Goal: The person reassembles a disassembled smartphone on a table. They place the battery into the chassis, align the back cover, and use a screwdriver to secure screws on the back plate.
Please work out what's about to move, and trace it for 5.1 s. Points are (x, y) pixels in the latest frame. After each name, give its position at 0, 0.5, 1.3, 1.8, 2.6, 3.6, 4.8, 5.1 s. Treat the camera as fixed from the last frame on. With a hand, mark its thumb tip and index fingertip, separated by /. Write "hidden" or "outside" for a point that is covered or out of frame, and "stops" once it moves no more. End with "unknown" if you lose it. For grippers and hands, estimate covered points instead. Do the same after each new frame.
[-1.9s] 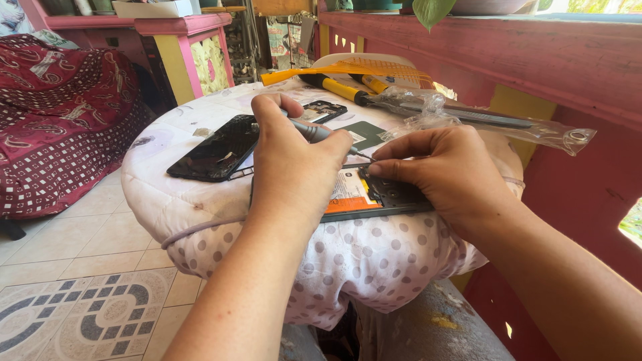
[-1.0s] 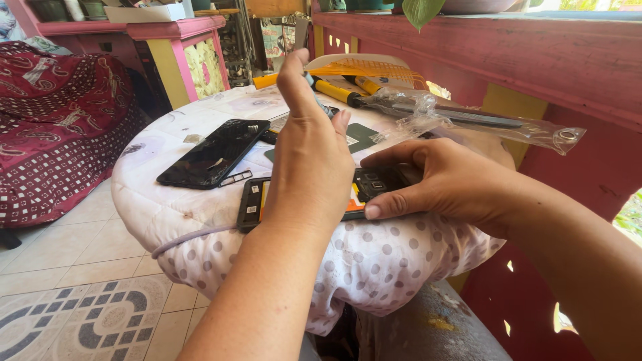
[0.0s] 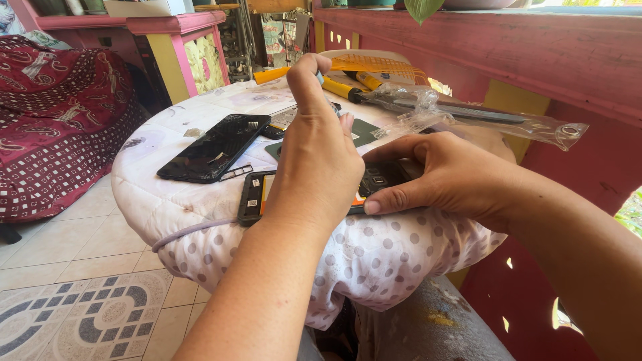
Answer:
gray precision screwdriver: (333, 108) (339, 108) (356, 110) (355, 101) hidden hidden hidden hidden
open smartphone with orange and white battery: (365, 187) (370, 187) (266, 195) (343, 200) (360, 207) (379, 199) (373, 200) (353, 206)
left hand: (345, 115)/(322, 64) (351, 118)/(331, 61) (360, 132)/(357, 73) (373, 114)/(365, 65) (357, 111)/(349, 90) (374, 99)/(362, 83) (365, 117)/(355, 96) (364, 120)/(350, 102)
right hand: (373, 211)/(364, 167) (373, 211)/(364, 166) (373, 212)/(364, 170) (377, 221)/(359, 172) (374, 229)/(353, 176) (383, 224)/(356, 175) (380, 227)/(353, 179) (376, 225)/(357, 177)

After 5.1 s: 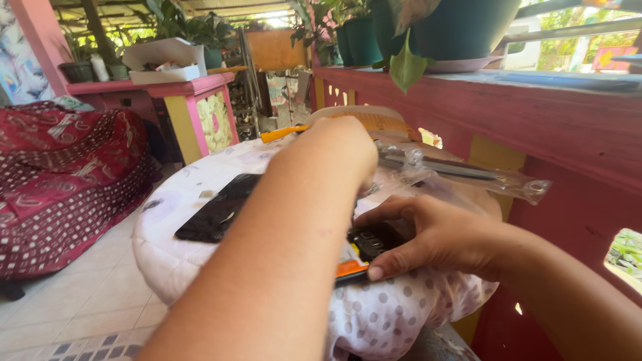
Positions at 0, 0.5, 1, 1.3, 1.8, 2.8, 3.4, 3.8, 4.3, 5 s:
gray precision screwdriver: hidden (174, 170) (178, 168) (162, 167) (196, 153) (214, 168) (300, 207) (252, 191) (263, 187) (274, 188)
open smartphone with orange and white battery: (351, 258) (303, 244) (339, 258) (339, 258) (339, 258) (387, 245) (406, 174) (365, 174) (337, 242) (337, 242)
black phone with cracked screen: (221, 208) (216, 201) (215, 191) (220, 197) (193, 209) stops
gray-green phone back cover: (291, 205) (291, 205) (308, 207) (352, 153) (372, 169) (338, 197) stops
left hand: (357, 180)/(344, 163) (216, 179)/(152, 194) (226, 206)/(170, 188) (218, 186)/(160, 190) (201, 147)/(201, 179) (212, 174)/(222, 186) (322, 201)/(318, 215) (243, 186)/(254, 206) (270, 172)/(283, 187) (289, 176)/(293, 187)
right hand: (371, 278)/(353, 230) (327, 238)/(321, 203) (297, 233)/(332, 203) (366, 120)/(370, 135) (392, 146)/(421, 126) (389, 282)/(375, 218) (410, 146)/(403, 177) (376, 188)/(385, 187) (344, 197)/(348, 188) (362, 206)/(363, 199)

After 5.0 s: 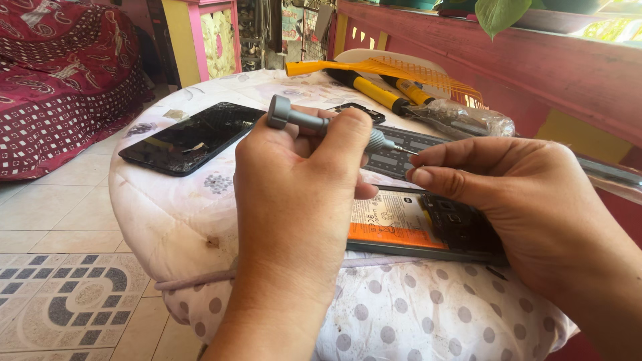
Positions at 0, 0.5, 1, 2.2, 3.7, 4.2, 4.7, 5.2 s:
gray precision screwdriver: (326, 126) (336, 132) (336, 133) (401, 156) (428, 146) (431, 144) (427, 150) (396, 153)
open smartphone with orange and white battery: (401, 221) (401, 221) (401, 221) (429, 218) (326, 207) (325, 206) (323, 206) (432, 220)
left hand: (357, 111)/(352, 130) (371, 113)/(362, 135) (371, 115)/(361, 132) (423, 133)/(405, 159) (468, 134)/(420, 148) (467, 134)/(421, 154) (464, 138)/(420, 150) (427, 129)/(396, 154)
right hand: (429, 175)/(427, 165) (428, 176)/(423, 165) (427, 175)/(425, 166) (466, 269)/(428, 185) (458, 262)/(422, 196) (456, 260)/(422, 202) (453, 247)/(421, 213) (456, 239)/(439, 219)

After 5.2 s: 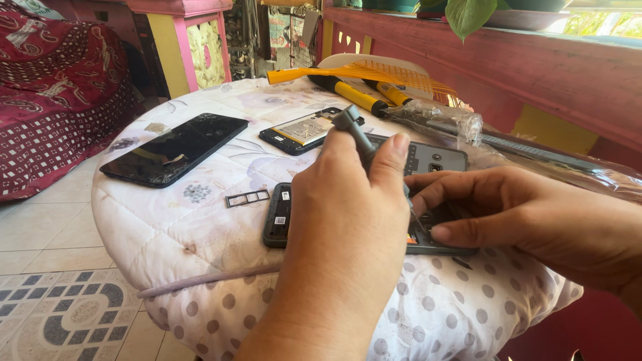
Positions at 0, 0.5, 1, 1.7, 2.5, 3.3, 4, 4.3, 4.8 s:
gray precision screwdriver: (371, 158) (389, 156) (397, 156) (368, 151) (315, 131) (292, 169) (268, 207) stops
open smartphone with orange and white battery: (411, 223) (299, 213) (302, 213) (411, 222) (371, 218) (416, 147) (462, 157) (449, 160) (450, 162)
left hand: (398, 135)/(373, 159) (426, 141)/(394, 158) (433, 141)/(399, 153) (403, 115)/(384, 146) (344, 122)/(331, 145) (342, 178)/(342, 160) (495, 257)/(465, 254) (502, 263)/(450, 224) (495, 274)/(461, 257)
right hand: (437, 239)/(422, 220) (439, 234)/(407, 215) (436, 232)/(405, 213) (438, 237)/(417, 220) (445, 268)/(420, 208) (512, 122)/(480, 124) (466, 143)/(399, 160) (454, 143)/(401, 160) (453, 145)/(403, 156)

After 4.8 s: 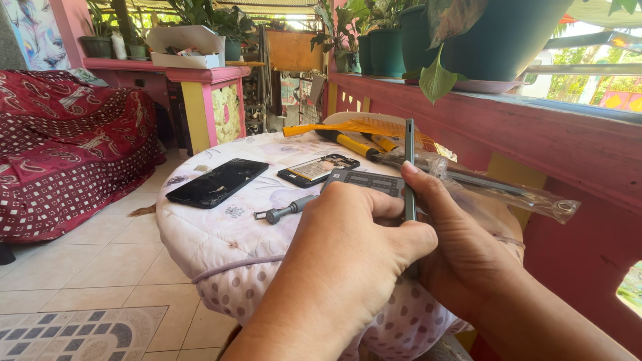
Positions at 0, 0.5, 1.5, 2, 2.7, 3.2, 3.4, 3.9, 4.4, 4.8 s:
gray precision screwdriver: (296, 207) (296, 207) (296, 207) (296, 207) (296, 207) (295, 205) (301, 208) (339, 181) (356, 196) (356, 207)
open smartphone with orange and white battery: (409, 180) (404, 181) (346, 187) (350, 193) (401, 220) (380, 244) (377, 247) (357, 247) (366, 239) (363, 244)
left hand: (428, 237)/(416, 236) (430, 230)/(404, 230) (380, 180)/(391, 212) (394, 192)/(391, 226) (366, 228)/(380, 218) (294, 217)/(276, 190) (294, 220)/(282, 212) (336, 172)/(331, 177) (339, 167)/(327, 185) (336, 178)/(320, 191)
right hand: (412, 171)/(385, 182) (409, 172)/(383, 188) (407, 210)/(382, 201) (418, 215)/(381, 207) (480, 166)/(446, 181) (411, 249)/(429, 211) (417, 262)/(425, 206) (405, 240)/(405, 204) (419, 265)/(399, 229) (415, 268)/(400, 243)

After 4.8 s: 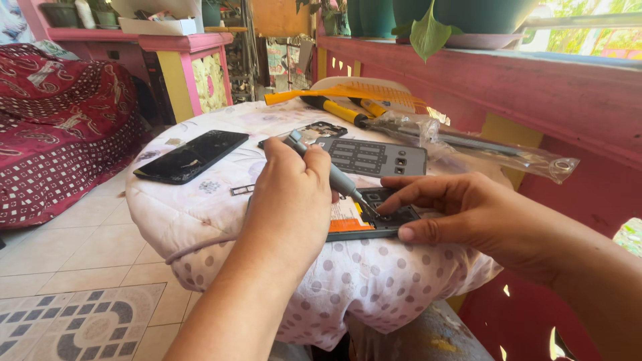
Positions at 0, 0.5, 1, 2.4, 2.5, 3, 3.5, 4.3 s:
gray precision screwdriver: (334, 174) (336, 181) (330, 178) (386, 122) (387, 119) (387, 117) (372, 113) (348, 124)
open smartphone with orange and white battery: (348, 216) (348, 217) (345, 216) (394, 216) (396, 218) (273, 218) stops
left hand: (314, 144)/(299, 161) (319, 143)/(299, 163) (309, 141)/(288, 156) (389, 142)/(350, 131) (390, 138)/(350, 127) (379, 131)/(349, 130) (372, 122)/(342, 130) (359, 127)/(328, 135)
right hand: (404, 237)/(388, 212) (403, 239)/(386, 212) (403, 244)/(382, 218) (404, 238)/(394, 188) (404, 239)/(393, 189) (402, 233)/(394, 187) (404, 238)/(388, 200) (402, 237)/(387, 216)

